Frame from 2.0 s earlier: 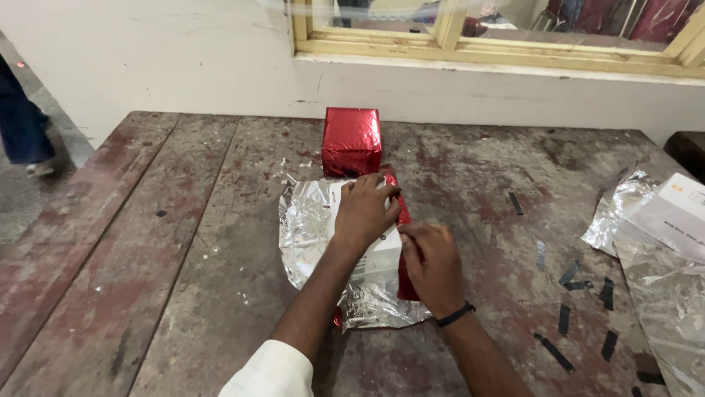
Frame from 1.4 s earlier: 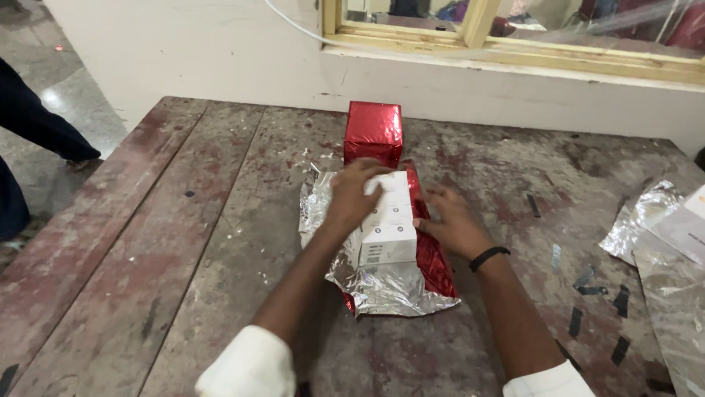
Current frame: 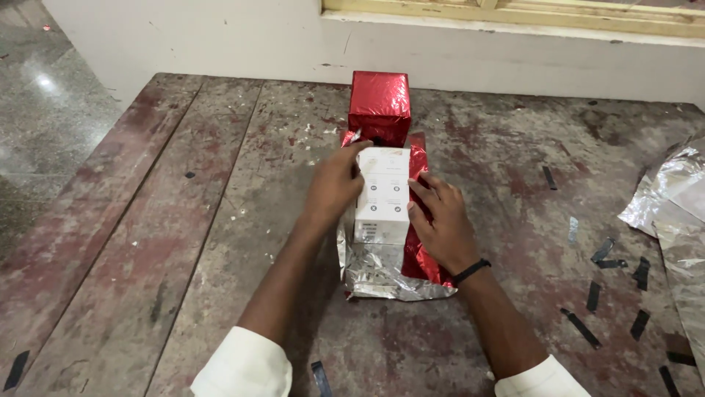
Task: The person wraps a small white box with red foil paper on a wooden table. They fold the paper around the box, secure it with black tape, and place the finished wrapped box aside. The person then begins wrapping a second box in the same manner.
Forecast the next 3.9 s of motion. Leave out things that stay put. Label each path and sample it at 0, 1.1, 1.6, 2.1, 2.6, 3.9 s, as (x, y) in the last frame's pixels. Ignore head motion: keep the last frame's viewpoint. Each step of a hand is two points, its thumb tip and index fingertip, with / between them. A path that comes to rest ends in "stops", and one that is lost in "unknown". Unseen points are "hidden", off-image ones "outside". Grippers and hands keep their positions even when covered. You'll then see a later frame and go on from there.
small white box: (382, 195) (376, 193) (373, 196) (367, 197) (378, 196) (386, 198)
red and silver foil sheet: (386, 247) (380, 246) (376, 250) (369, 250) (376, 251) (386, 251)
left hand: (357, 179)/(366, 143) (342, 180)/(366, 135) (352, 177)/(334, 132) (346, 183)/(331, 157) (358, 187)/(345, 160) (361, 178)/(381, 145)
right hand: (411, 208)/(412, 183) (385, 195)/(393, 165) (369, 217)/(384, 185) (361, 222)/(372, 186) (389, 224)/(402, 183) (421, 197)/(440, 159)

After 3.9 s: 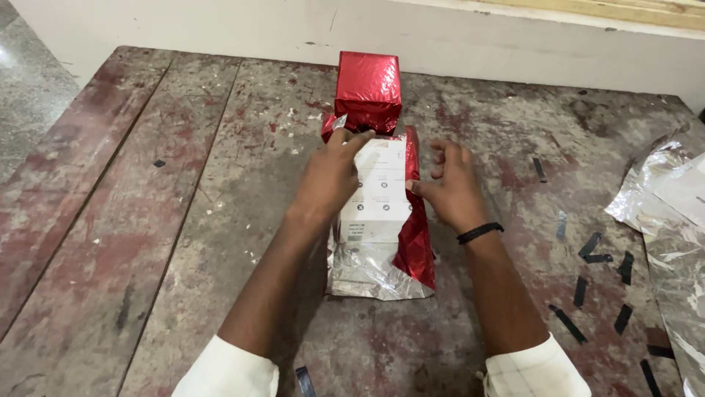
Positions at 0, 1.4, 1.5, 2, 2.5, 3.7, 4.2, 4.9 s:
small white box: (376, 189) (372, 184) (371, 184) (364, 185) (358, 176) (361, 186) (361, 178) (360, 178)
red and silver foil sheet: (376, 245) (363, 243) (362, 245) (362, 236) (353, 229) (368, 238) (365, 219) (363, 218)
left hand: (349, 168)/(370, 132) (318, 138)/(312, 111) (323, 134)/(320, 112) (332, 143)/(329, 130) (327, 181)/(321, 157) (376, 215)/(366, 165) (391, 206)/(365, 162) (389, 207)/(369, 165)
right hand: (412, 187)/(433, 146) (345, 227)/(356, 188) (344, 227)/(355, 187) (331, 231)/(341, 188) (327, 227)/(339, 183) (402, 196)/(394, 156) (468, 181)/(454, 154) (569, 220)/(567, 207)

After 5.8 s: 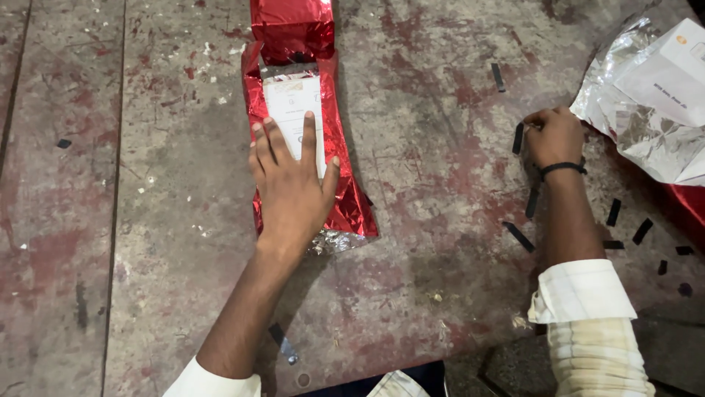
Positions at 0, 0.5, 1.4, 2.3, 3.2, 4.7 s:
small white box: (295, 130) (295, 133) (295, 135) (294, 135) (303, 154) (304, 144)
red and silver foil sheet: (308, 179) (308, 181) (309, 183) (306, 179) (314, 197) (314, 192)
black tape strip: (518, 138) (516, 143) (390, 76) (235, 108) (270, 103) (259, 151)
left hand: (335, 160)/(305, 114) (334, 161)/(305, 115) (335, 162)/(300, 112) (344, 157)/(307, 122) (264, 151)/(262, 102) (261, 125)/(240, 81)
right hand: (532, 129)/(527, 120) (521, 128)/(528, 122) (419, 99)/(413, 76) (265, 96)/(263, 70) (296, 99)/(295, 78) (288, 142)/(298, 116)

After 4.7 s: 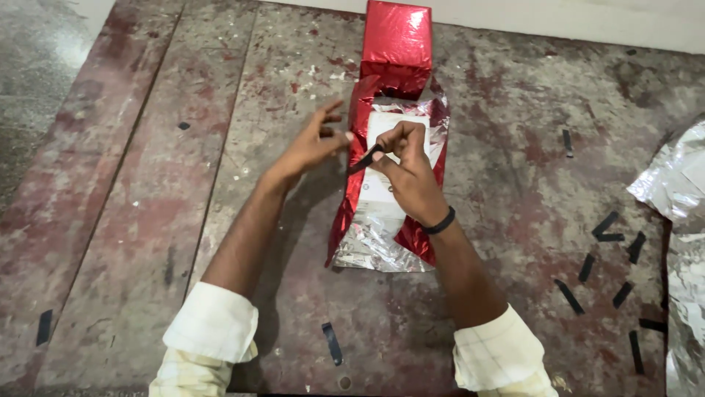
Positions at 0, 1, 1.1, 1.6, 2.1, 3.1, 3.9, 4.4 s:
red and silver foil sheet: (384, 207) (385, 209) (384, 208) (392, 210) (397, 212) stops
black tape strip: (365, 160) (390, 153) (384, 154) (374, 148) (358, 148) (361, 166) (364, 170) (366, 172)
left hand: (350, 140)/(338, 101) (348, 145)/(356, 142) (348, 148)/(354, 143) (364, 165)/(337, 113) (363, 166)/(339, 118) (364, 168)/(355, 131) (361, 170)/(361, 156) (361, 169)/(360, 156)
right hand: (377, 158)/(393, 138) (389, 141)/(408, 130) (388, 142)/(408, 130) (383, 136)/(407, 119) (386, 129)/(398, 115) (395, 143)/(409, 129) (372, 149)/(406, 121) (381, 149)/(406, 125)

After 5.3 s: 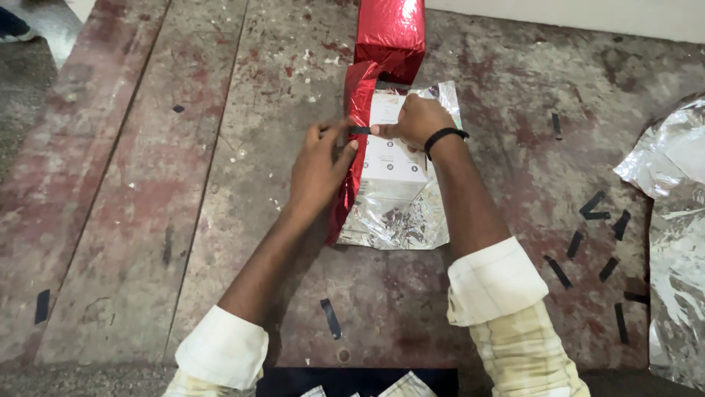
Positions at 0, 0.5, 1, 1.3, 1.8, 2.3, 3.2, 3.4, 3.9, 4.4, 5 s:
small white box: (394, 146) (394, 142) (390, 144) (388, 146) (382, 151) (386, 147) (377, 146) (374, 149) (382, 147) (376, 152) (376, 152)
red and silver foil sheet: (394, 187) (397, 184) (395, 190) (393, 194) (388, 194) (388, 191) (370, 199) stops
left hand: (354, 144)/(346, 121) (329, 165)/(326, 149) (345, 180)/(337, 165) (360, 186)/(334, 157) (370, 173)/(348, 123) (383, 174)/(387, 139) (380, 166)/(383, 139) (384, 115)/(374, 112) (402, 98)/(401, 92) (397, 97)/(386, 93) (399, 93)/(388, 87)
right hand: (373, 136)/(408, 127) (406, 151)/(439, 126) (398, 153)/(430, 139) (393, 154)/(426, 133) (443, 162)/(462, 158) (441, 166)/(454, 163) (390, 160)/(400, 131) (389, 160)/(394, 137) (382, 166)/(386, 146) (415, 138)/(417, 121) (403, 132)/(413, 112)

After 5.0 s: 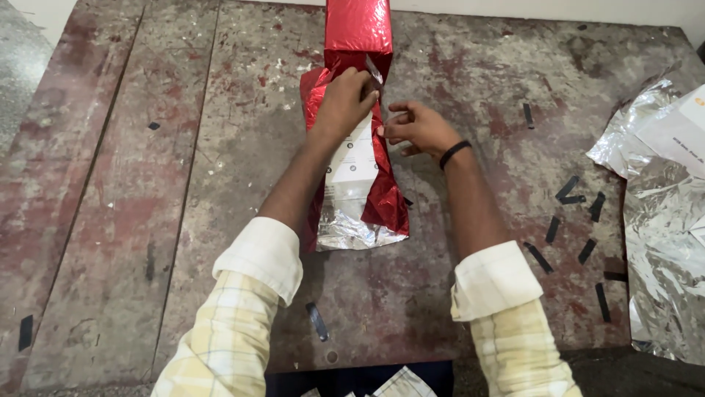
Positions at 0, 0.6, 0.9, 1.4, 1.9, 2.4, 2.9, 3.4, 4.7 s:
black tape strip: (408, 202) (386, 168) (374, 151) (355, 120) (358, 114) (361, 126) (373, 131) (371, 121) (366, 112)
left hand: (377, 93)/(366, 87) (417, 203)/(417, 189) (420, 201)/(419, 191) (373, 113)/(375, 115) (363, 109)/(363, 115) (361, 101)/(367, 97) (374, 104)/(380, 101) (375, 89)/(387, 94) (377, 85)/(385, 91)
right hand: (384, 130)/(393, 110) (382, 134)/(393, 93) (385, 134)/(398, 97) (384, 132)/(392, 123) (385, 146)/(385, 120) (362, 147)/(388, 123) (360, 144)/(377, 137) (351, 163)/(383, 138) (364, 156)/(377, 143)

